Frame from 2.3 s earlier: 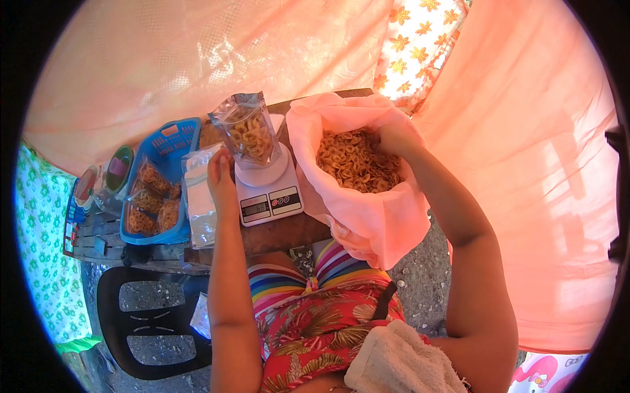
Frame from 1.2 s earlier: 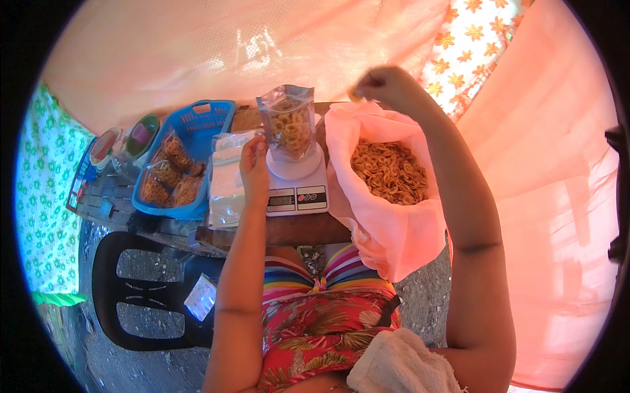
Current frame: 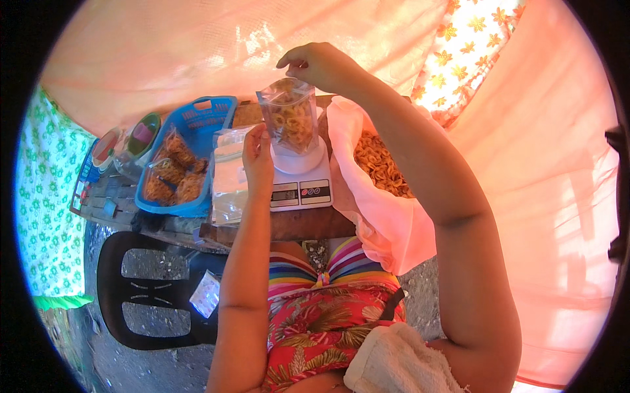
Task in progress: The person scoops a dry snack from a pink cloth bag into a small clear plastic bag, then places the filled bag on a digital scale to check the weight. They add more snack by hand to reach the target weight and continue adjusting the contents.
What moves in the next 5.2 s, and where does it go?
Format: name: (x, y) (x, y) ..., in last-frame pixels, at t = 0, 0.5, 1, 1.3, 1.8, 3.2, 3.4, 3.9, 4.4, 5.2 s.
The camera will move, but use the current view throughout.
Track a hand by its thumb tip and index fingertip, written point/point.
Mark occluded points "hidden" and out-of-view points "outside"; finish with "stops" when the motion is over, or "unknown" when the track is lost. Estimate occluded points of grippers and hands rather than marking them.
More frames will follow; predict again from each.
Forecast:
left hand: (265, 133)/(264, 126) (263, 136)/(265, 129) (259, 144)/(257, 135) (326, 147)/(325, 135) (379, 134)/(376, 129) (264, 81)/(259, 73) (249, 92)/(246, 86) (262, 119)/(263, 114) (259, 125)/(262, 119) (260, 128)/(264, 122)
right hand: (291, 70)/(286, 66) (387, 137)/(382, 133) (384, 137)/(382, 133) (383, 131)/(382, 134) (388, 128)/(382, 127) (333, 69)/(326, 61) (375, 128)/(372, 120) (413, 166)/(404, 164) (399, 139)/(394, 131) (400, 153)/(399, 150)

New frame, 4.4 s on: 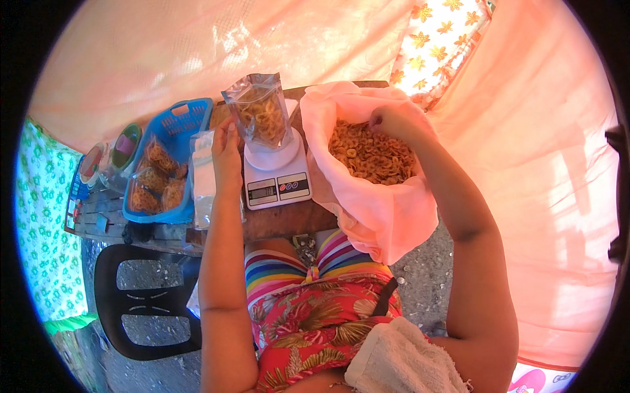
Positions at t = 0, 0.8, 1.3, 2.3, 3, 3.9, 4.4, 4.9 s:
pinch of banana chips: hidden (374, 132) (294, 65) hidden hidden hidden hidden hidden
pinch of banana chips: hidden hidden hidden hidden hidden (368, 123) (246, 78) hidden
right hand: (376, 125)/(370, 117) (379, 139)/(378, 136) (305, 69)/(308, 68) (377, 146)/(383, 133) (380, 132)/(372, 130) (369, 113)/(367, 115) (249, 73)/(241, 68) (382, 109)/(383, 110)

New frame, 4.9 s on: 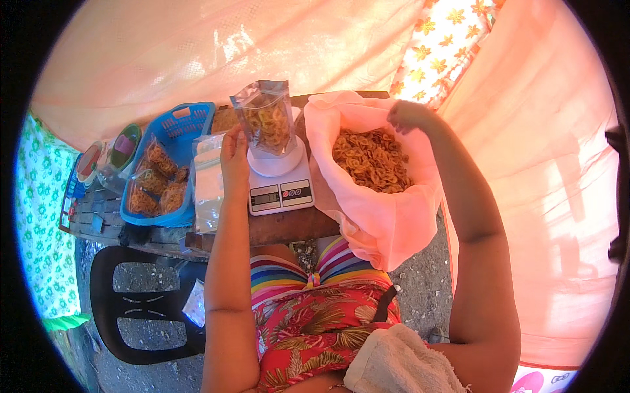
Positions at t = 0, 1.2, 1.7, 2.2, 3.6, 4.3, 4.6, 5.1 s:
right hand: (384, 120)/(384, 121) (379, 148)/(367, 140) (364, 148)/(362, 144) (356, 136)/(354, 134) (359, 104)/(360, 106) (354, 140)/(355, 137) (371, 131)/(369, 132) (358, 146)/(360, 145)

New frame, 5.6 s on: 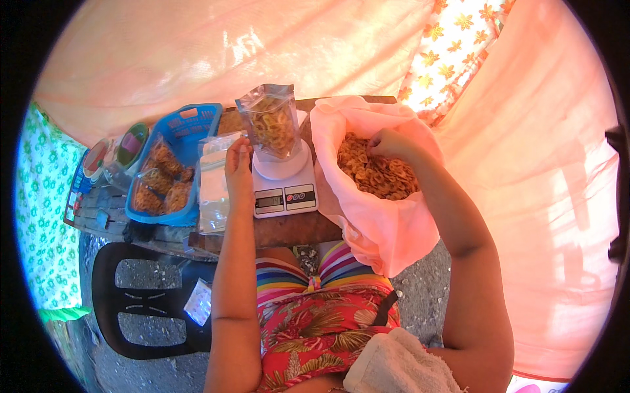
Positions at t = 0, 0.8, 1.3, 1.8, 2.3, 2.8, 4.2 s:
pinch of banana chips: hidden hidden (386, 150) (322, 77) (263, 90) (273, 88) hidden
right hand: (367, 155)/(370, 154) (378, 133)/(376, 126) (383, 148)/(379, 146) (320, 74)/(316, 74) (269, 87)/(265, 84) (273, 79)/(268, 73) (382, 139)/(374, 144)

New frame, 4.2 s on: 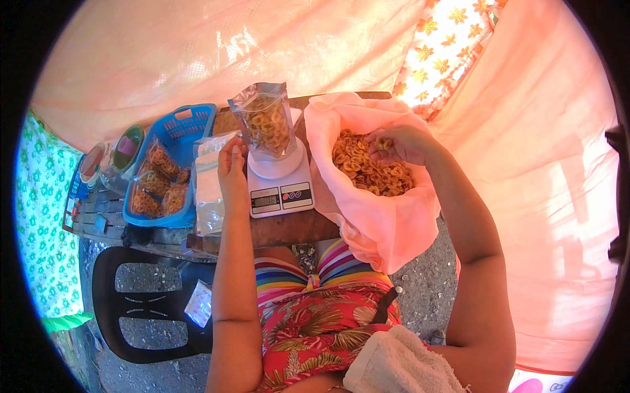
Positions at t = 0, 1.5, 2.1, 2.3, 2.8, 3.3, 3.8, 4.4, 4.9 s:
pinch of banana chips: (383, 145) (351, 141) (342, 136) (308, 94) hidden hidden hidden hidden hidden
left hand: (235, 147)/(237, 138) (346, 146)/(347, 133) (335, 136)/(333, 125) (293, 105)/(286, 90) (245, 120)/(239, 100) (248, 134)/(239, 112) (248, 137)/(240, 116) (244, 139)/(235, 121) (243, 140)/(236, 122)
right hand: (377, 133)/(369, 139) (354, 144)/(350, 136) (348, 130)/(342, 131) (312, 94)/(310, 92) (269, 75)/(261, 70) (373, 145)/(378, 136) (381, 163)/(374, 158) (376, 160)/(371, 153) (382, 142)/(381, 144)

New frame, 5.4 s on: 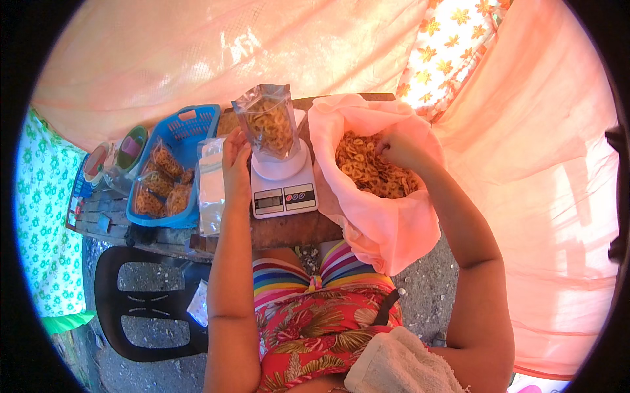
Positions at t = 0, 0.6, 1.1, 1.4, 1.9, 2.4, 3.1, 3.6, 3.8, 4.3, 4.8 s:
pinch of banana chips: (381, 150) (335, 87) hidden hidden hidden hidden hidden hidden hidden hidden hidden
pinch of banana chips: hidden hidden hidden hidden hidden hidden (380, 161) (364, 133) (355, 132) (354, 144) (358, 145)
left hand: (248, 145)/(241, 128) (254, 140)/(246, 124) (255, 138)/(248, 122) (256, 137)/(248, 122) (250, 141)/(243, 124) (243, 139)/(235, 127) (243, 141)/(235, 129) (346, 149)/(344, 128) (351, 143)/(350, 127) (351, 152)/(354, 137) (353, 152)/(355, 140)
right hand: (380, 154)/(380, 153) (342, 88)/(346, 89) (277, 80)/(275, 74) (351, 152)/(345, 142) (394, 159)/(386, 155) (385, 145)/(378, 146) (381, 166)/(381, 163) (372, 131)/(366, 131) (363, 132)/(355, 130) (360, 141)/(352, 141) (360, 143)/(353, 145)

